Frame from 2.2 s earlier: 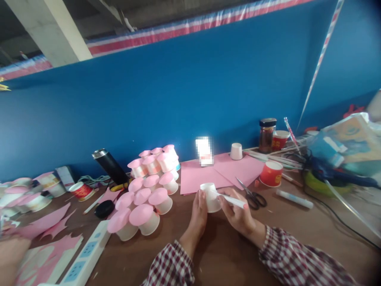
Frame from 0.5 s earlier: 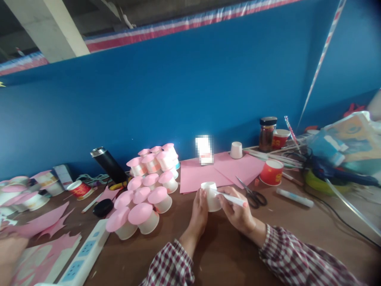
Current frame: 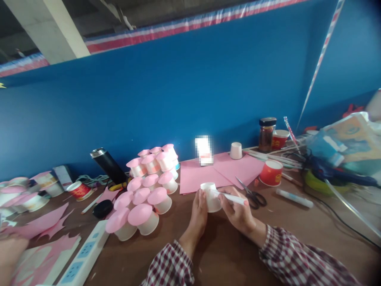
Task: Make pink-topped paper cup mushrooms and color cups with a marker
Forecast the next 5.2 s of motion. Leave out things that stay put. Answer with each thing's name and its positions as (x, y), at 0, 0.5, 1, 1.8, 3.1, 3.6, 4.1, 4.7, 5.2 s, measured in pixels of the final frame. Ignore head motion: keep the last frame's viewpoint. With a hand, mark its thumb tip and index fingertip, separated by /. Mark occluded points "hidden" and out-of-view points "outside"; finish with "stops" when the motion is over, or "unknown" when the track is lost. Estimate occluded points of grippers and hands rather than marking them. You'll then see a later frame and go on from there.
left hand: (204, 190)/(209, 188) (204, 191)/(211, 189) (205, 190)/(212, 190) (203, 191)/(210, 188) (207, 206)/(199, 190) (205, 207)/(199, 191) (205, 206)/(197, 190) (206, 207)/(199, 192) (205, 203)/(198, 188)

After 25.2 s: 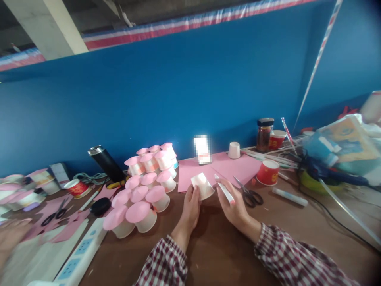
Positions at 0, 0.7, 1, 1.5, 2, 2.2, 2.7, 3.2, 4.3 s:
white paper cup: (202, 186) (200, 184) (199, 184) (187, 190) (195, 186) (197, 186) (199, 186) (198, 191) (193, 190)
left hand: (198, 186)/(203, 182) (207, 195)/(197, 180) (203, 194)/(191, 184) (183, 195)/(189, 186) (186, 191)/(191, 188) (191, 193)/(192, 189) (198, 195)/(194, 186) (207, 201)/(197, 190) (200, 199)/(189, 185)

